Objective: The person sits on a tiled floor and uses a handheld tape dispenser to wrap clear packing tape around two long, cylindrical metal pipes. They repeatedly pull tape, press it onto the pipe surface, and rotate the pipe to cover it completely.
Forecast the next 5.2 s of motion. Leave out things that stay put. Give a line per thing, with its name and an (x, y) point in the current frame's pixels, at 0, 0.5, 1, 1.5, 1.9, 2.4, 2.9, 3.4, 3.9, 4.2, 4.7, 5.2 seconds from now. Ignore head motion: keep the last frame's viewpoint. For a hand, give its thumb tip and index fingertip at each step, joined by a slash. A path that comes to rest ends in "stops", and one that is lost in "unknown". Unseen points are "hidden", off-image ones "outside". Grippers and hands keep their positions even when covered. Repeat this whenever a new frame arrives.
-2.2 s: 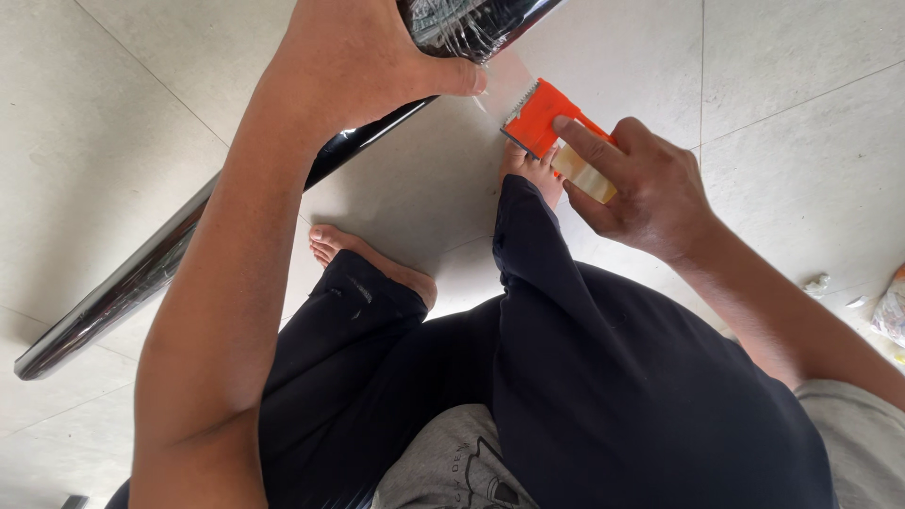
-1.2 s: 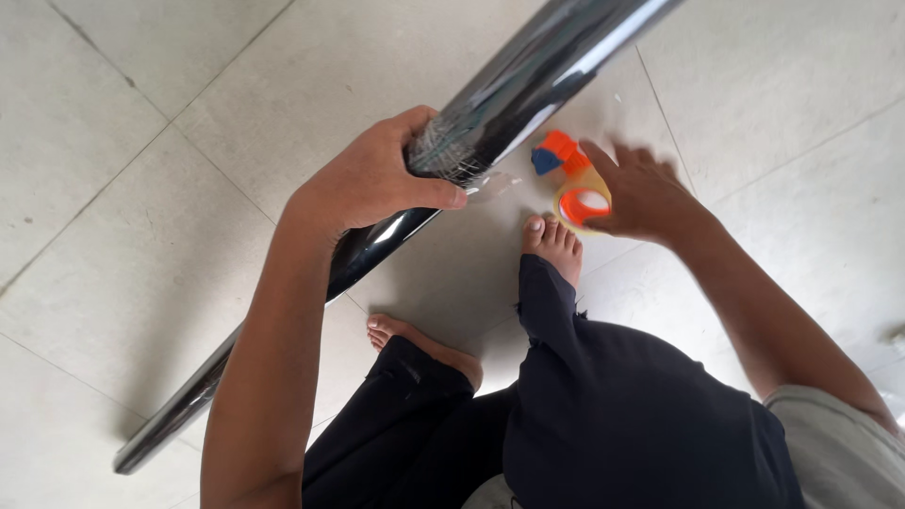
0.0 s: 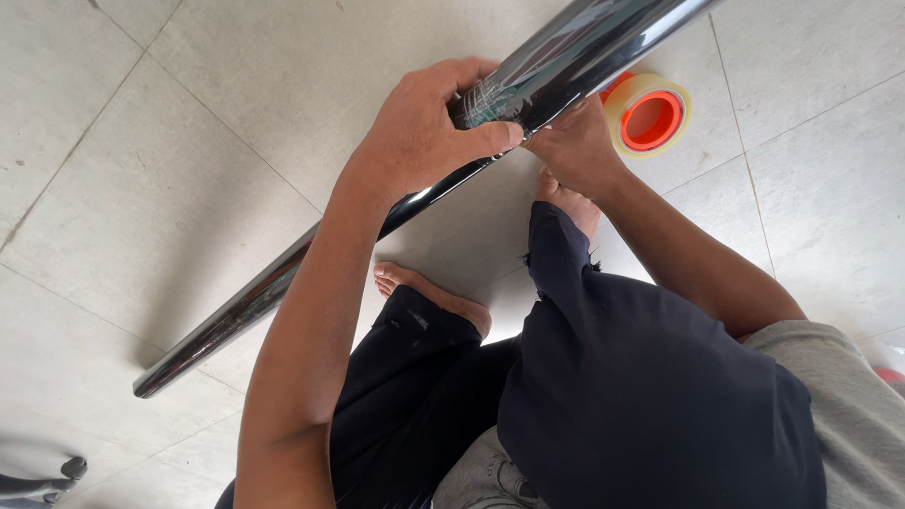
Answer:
long glossy black cylinder: (467, 113) (451, 94) (465, 97) (471, 113) (454, 109) (388, 142) (408, 110) (385, 128) (400, 114) (405, 126) (416, 131) (405, 144)
orange tape dispenser with clear tape: (639, 105) (639, 105) (639, 105) (639, 105) (639, 105) (639, 105) (639, 105) (639, 79) (588, 104) (599, 104) (598, 103) (584, 105)
left hand: (512, 137)/(496, 81) (506, 109)/(483, 58) (506, 87)/(498, 66) (505, 80)/(485, 71) (484, 144)/(465, 53) (373, 208)/(352, 155) (466, 101)/(422, 29) (477, 94)/(455, 51) (481, 90)/(459, 18) (465, 97)/(446, 43) (469, 111)/(454, 54) (521, 62)/(518, 68)
right hand: (503, 135)/(507, 101) (502, 109)/(511, 100) (514, 115)/(511, 89) (516, 132)/(514, 64) (517, 151)/(510, 68) outside (687, 114)/(696, 44) (666, 94)/(648, 54) (607, 128)/(590, 81) (618, 129)/(602, 83) (615, 130)/(603, 79) (605, 133)/(594, 87)

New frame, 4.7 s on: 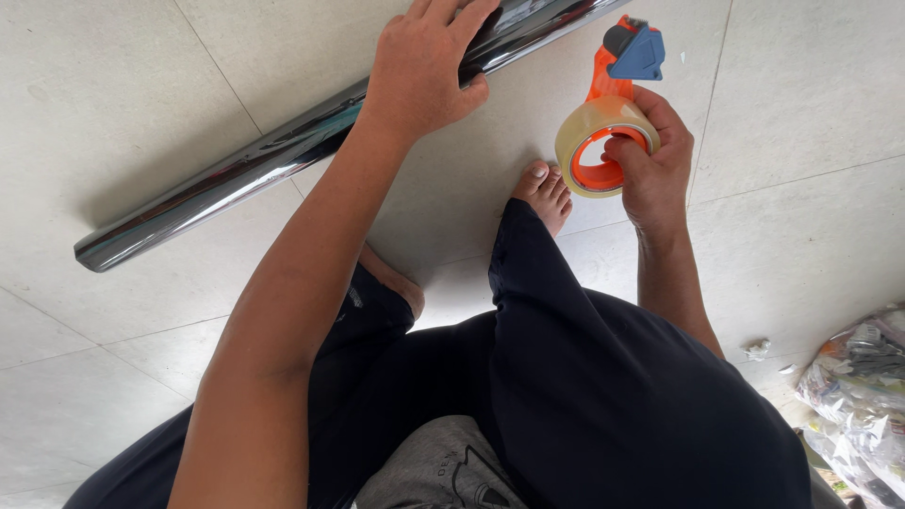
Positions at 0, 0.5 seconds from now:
left hand: (477, 74)/(487, 3) (570, 44)/(555, 49)

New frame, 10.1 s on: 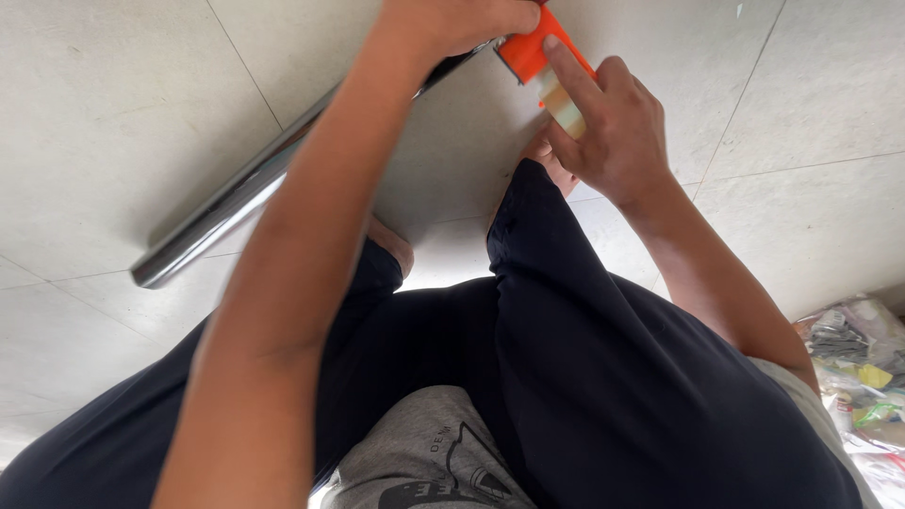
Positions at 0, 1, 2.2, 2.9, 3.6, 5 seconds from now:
long glossy black cylinder: hidden (459, 60) outside outside outside outside
orange tape dispenser with clear tape: (552, 71) (583, 150) (672, 60) (726, 29) (726, 29) (682, 26)
right hand: (547, 120)/(554, 45) (607, 209)/(585, 120) (650, 86)/outside (509, 33)/(515, 12) outside (688, 52)/(715, 22)

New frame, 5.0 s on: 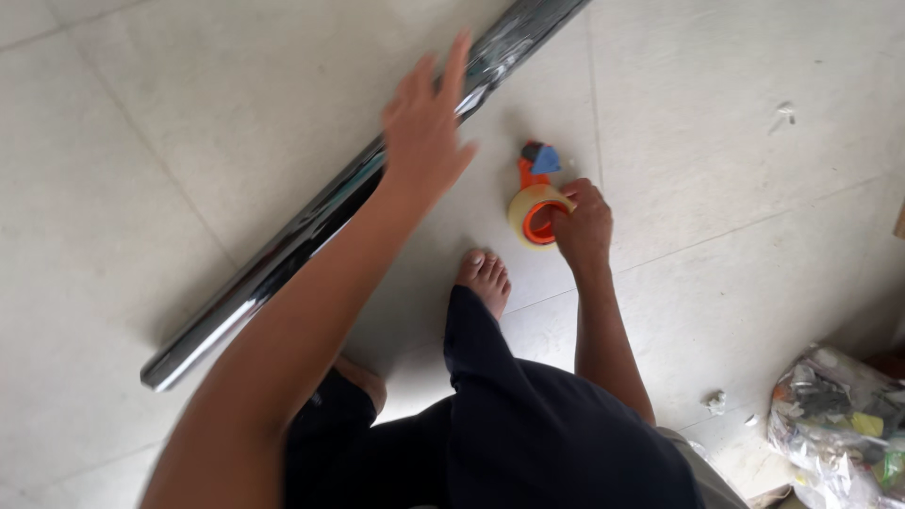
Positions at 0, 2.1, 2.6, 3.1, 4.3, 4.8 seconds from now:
long glossy black cylinder: (431, 120) hidden hidden (378, 165) stops
orange tape dispenser with clear tape: (540, 198) (411, 223) (448, 263) (454, 266) (459, 258) (455, 256)
right hand: (556, 208)/(565, 189) (424, 256)/(447, 221) (446, 289)/(472, 258) (449, 293)/(484, 248) stops

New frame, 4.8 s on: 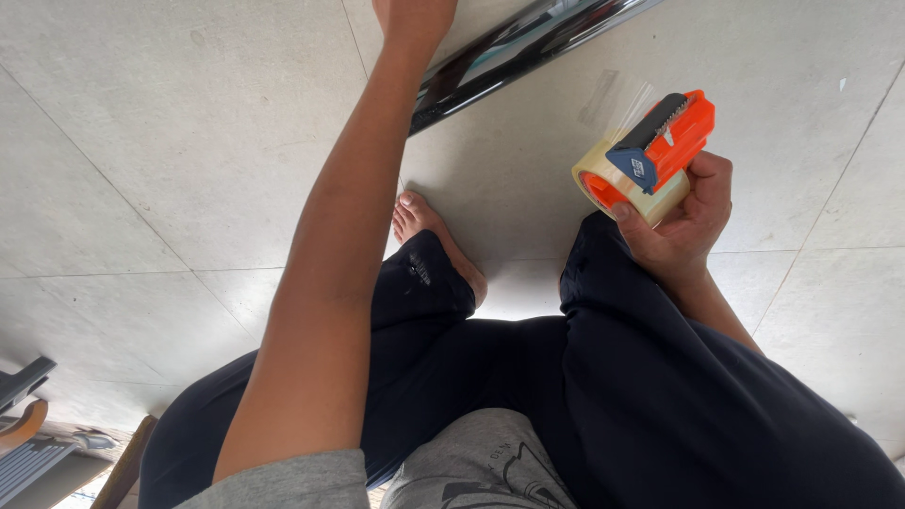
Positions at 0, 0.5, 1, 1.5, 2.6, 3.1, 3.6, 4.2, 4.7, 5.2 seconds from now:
long glossy black cylinder: (587, 14) (587, 14) (587, 14) (587, 14) hidden (576, 30) (591, 34) (572, 41) (558, 27) (572, 9)
orange tape dispenser with clear tape: (645, 158) (629, 156) (658, 157) (638, 152) (602, 104) (597, 101) (608, 103) (580, 81) (566, 44) (577, 65)
right hand: (617, 205)/(672, 166) (607, 199)/(664, 152) (631, 199)/(679, 150) (613, 187)/(669, 145) (589, 152)/(637, 116) (587, 149)/(635, 111) (596, 154)/(646, 83) (572, 127)/(608, 39) (558, 90)/(582, 2) (570, 125)/(588, 37)

